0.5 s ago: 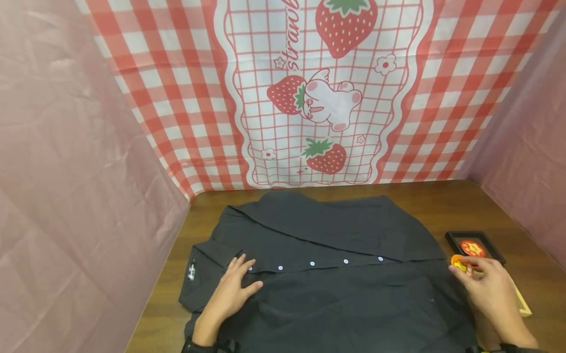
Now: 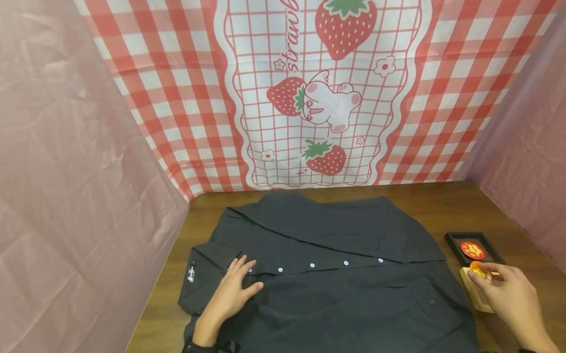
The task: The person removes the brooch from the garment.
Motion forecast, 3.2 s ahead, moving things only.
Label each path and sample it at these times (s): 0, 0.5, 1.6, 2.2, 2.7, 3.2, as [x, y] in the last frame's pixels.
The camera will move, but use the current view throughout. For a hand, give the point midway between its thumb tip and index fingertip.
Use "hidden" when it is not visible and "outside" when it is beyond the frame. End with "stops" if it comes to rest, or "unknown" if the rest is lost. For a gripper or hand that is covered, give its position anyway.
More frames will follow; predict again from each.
orange and yellow round brooch: [478, 271] [484, 277] [485, 285] stops
right hand: [477, 267] [483, 272] [484, 285] [486, 284] [487, 285] [485, 276]

